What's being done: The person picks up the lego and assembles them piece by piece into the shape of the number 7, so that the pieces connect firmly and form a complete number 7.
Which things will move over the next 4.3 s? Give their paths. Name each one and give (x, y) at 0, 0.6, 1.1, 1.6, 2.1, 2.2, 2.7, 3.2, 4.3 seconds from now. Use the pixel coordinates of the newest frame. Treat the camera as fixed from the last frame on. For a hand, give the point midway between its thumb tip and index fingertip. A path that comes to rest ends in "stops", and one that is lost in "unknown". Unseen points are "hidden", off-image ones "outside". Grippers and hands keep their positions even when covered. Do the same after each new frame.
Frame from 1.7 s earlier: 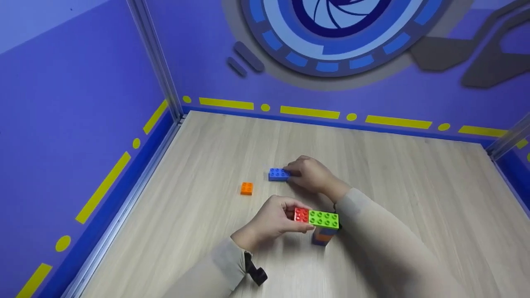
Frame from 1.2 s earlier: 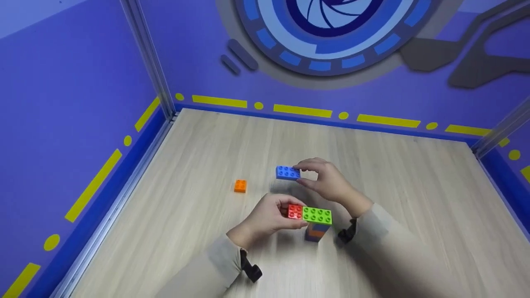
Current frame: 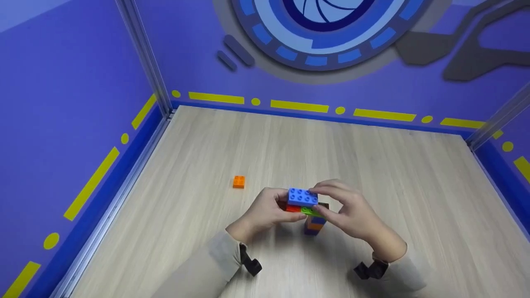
left hand: (308, 211) (308, 213) (307, 214) (307, 213) (303, 210) (304, 210) (302, 208) (302, 208) (292, 195)
right hand: (314, 203) (309, 209) (310, 210) (310, 210) (310, 210) (310, 210) (310, 210) (311, 209) (316, 219)

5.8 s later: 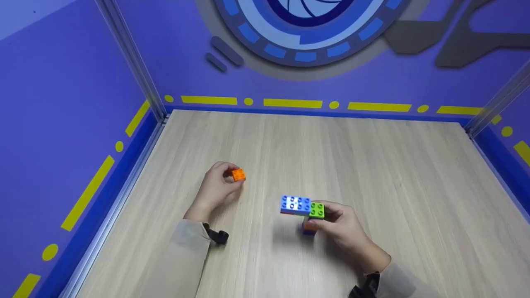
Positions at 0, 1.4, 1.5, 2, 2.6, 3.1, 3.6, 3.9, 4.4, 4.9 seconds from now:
orange 2x2 lego brick: (238, 175) (315, 199) (317, 200) (320, 201) (321, 203) (319, 206) stops
left hand: (245, 179) (321, 205) (322, 206) (325, 205) (325, 208) (323, 210) stops
right hand: (312, 217) (311, 215) (311, 214) (311, 216) (311, 218) (312, 215) (323, 208) stops

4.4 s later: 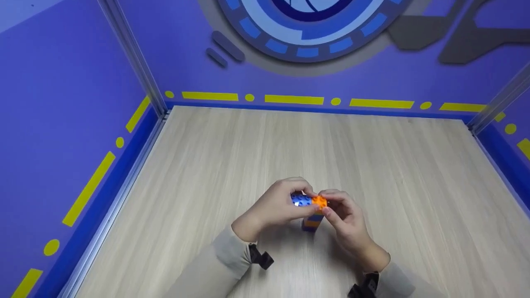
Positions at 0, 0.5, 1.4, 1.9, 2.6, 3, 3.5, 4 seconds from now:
light blue 2x4 lego brick: (301, 200) (301, 201) (294, 185) (296, 175) (294, 169) (292, 169) (291, 171) (291, 174)
orange 2x2 lego brick: (320, 202) (320, 203) (315, 185) (315, 176) (312, 170) (310, 170) (309, 172) (307, 175)
red 2x2 lego plate: hidden hidden (287, 195) (288, 182) (287, 174) (286, 175) (286, 176) (285, 180)
blue and orange lego column with green plate: (311, 223) (310, 223) (311, 212) (311, 205) (311, 200) stops
left hand: (320, 207) (322, 207) (295, 190) (294, 178) (291, 173) (288, 173) (286, 176) (285, 179)
right hand: (324, 206) (323, 207) (319, 204) (318, 204) (314, 207) (314, 209) stops

